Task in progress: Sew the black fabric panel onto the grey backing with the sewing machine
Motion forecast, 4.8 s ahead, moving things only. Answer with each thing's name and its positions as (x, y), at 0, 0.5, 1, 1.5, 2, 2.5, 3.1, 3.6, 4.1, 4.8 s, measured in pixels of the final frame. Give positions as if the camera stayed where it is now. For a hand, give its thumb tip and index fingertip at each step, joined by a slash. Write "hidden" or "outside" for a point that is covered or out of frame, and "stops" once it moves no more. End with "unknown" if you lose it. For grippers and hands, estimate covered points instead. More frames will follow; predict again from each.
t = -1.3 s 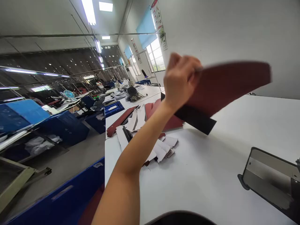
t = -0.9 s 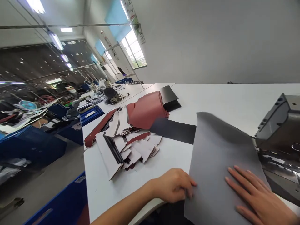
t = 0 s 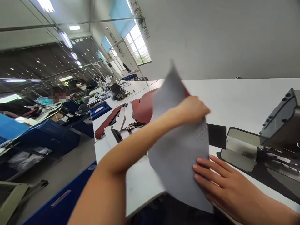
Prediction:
grey backing piece with maroon face: (180, 144) (208, 137) (208, 154) (246, 195) (246, 195) (207, 137) (226, 122) (234, 120) (232, 119) (233, 115)
black rectangular fabric panel: (216, 135) (172, 124) (162, 57) (233, 98) (222, 141) (221, 142) (236, 124) (242, 122) stops
left hand: (195, 116)/(200, 120) (162, 109)/(160, 108) (148, 56)/(150, 49) unknown
right hand: (210, 192)/(197, 180) (205, 189)/(198, 170) (230, 168)/(226, 150) (228, 118)/(224, 114) (232, 139)/(225, 140) outside/(233, 217) (269, 179)/(255, 168) (270, 177)/(257, 165) (269, 178)/(259, 166) (275, 175)/(263, 165)

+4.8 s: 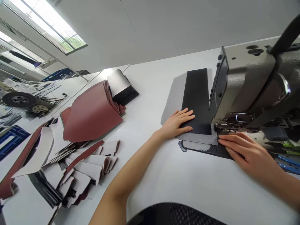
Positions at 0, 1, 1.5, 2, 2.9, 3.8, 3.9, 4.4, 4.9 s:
grey backing piece with maroon face: (178, 101) (173, 104) (176, 103) (176, 103) (177, 103) (175, 109) stops
left hand: (191, 128)/(195, 116) (191, 132)/(194, 123) (191, 132)/(194, 123) (191, 132)/(194, 124) (190, 131)/(195, 124) (204, 145)/(205, 138) (204, 145)/(205, 138) (204, 139)/(201, 140) (203, 136)/(206, 139)
right hand: (228, 148)/(218, 142) (226, 149)/(215, 142) (226, 149)/(214, 143) (223, 145)/(214, 146) (223, 143)/(221, 150) (219, 141)/(221, 147) (218, 141)/(220, 147) (215, 142)/(219, 145) (214, 134)/(219, 140)

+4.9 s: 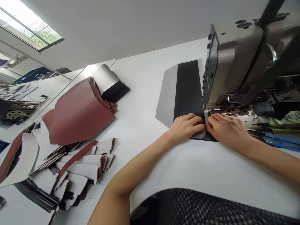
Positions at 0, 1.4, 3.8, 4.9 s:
grey backing piece with maroon face: (170, 97) (171, 89) (179, 176) (175, 175)
black rectangular fabric panel: (188, 92) (189, 85) (171, 147) (166, 145)
left hand: (198, 124)/(201, 127) (200, 115)/(208, 118) (177, 167)/(172, 140) (173, 160)/(173, 142)
right hand: (209, 122)/(213, 127) (221, 128)/(210, 123) unknown

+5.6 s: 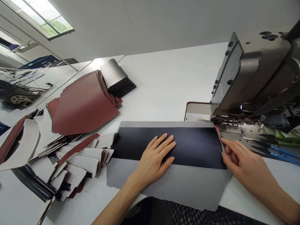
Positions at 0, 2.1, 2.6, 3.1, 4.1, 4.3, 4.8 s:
grey backing piece with maroon face: (176, 178) (172, 174) (175, 174) (176, 184) (165, 164) (163, 160) (163, 159)
black rectangular fabric panel: (169, 146) (178, 145) (181, 145) (171, 145) (169, 140) stops
left hand: (172, 157)/(176, 144) (147, 148)/(140, 135) (145, 148)/(141, 135) (204, 154)/(199, 143) (210, 154)/(213, 140) (209, 153)/(212, 139) (212, 150)/(213, 140)

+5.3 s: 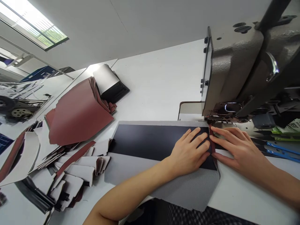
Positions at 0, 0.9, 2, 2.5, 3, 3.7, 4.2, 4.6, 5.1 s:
grey backing piece with maroon face: (155, 164) (154, 154) (157, 148) (157, 150) stops
black rectangular fabric panel: (162, 143) (162, 133) (163, 126) (162, 128) stops
left hand: (209, 154)/(208, 144) (202, 142)/(209, 135) (208, 139)/(209, 138) (202, 141)/(214, 139) (203, 141)/(213, 141) (209, 149)/(215, 144) (210, 146)/(213, 141) (212, 147)/(211, 143) (212, 146)/(211, 147)
right hand: (215, 151)/(210, 139) (219, 143)/(211, 142) (218, 142)/(212, 144) (219, 147)/(212, 145) (220, 149)/(215, 148) (217, 145)/(214, 145) (216, 139)/(216, 142) (217, 142)/(213, 143) (216, 138)/(217, 144)

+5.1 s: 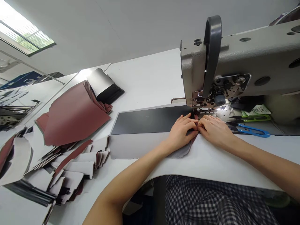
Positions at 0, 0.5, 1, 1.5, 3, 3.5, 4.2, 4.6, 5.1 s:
grey backing piece with maroon face: (152, 139) (151, 138) (151, 130) (152, 129) (152, 121) (153, 122) (153, 121) (153, 121) (153, 132)
black rectangular fabric panel: (154, 121) (154, 120) (154, 113) (155, 113) (157, 106) (156, 107) (156, 106) (156, 106) (152, 116)
left hand: (197, 131)/(196, 132) (190, 134)/(198, 132) (188, 125)/(196, 124) (188, 125)/(196, 123) (187, 118)/(194, 117) (186, 118)/(194, 117) (185, 117)/(194, 117) (185, 117)/(194, 116) (188, 119)/(195, 117)
right hand: (200, 125)/(201, 130) (200, 124)/(197, 123) (198, 118)/(196, 118) (207, 127)/(197, 124) (203, 120)/(196, 117) (203, 120)/(196, 117) (203, 120)/(196, 116) (203, 120)/(196, 116) (202, 122)/(200, 119)

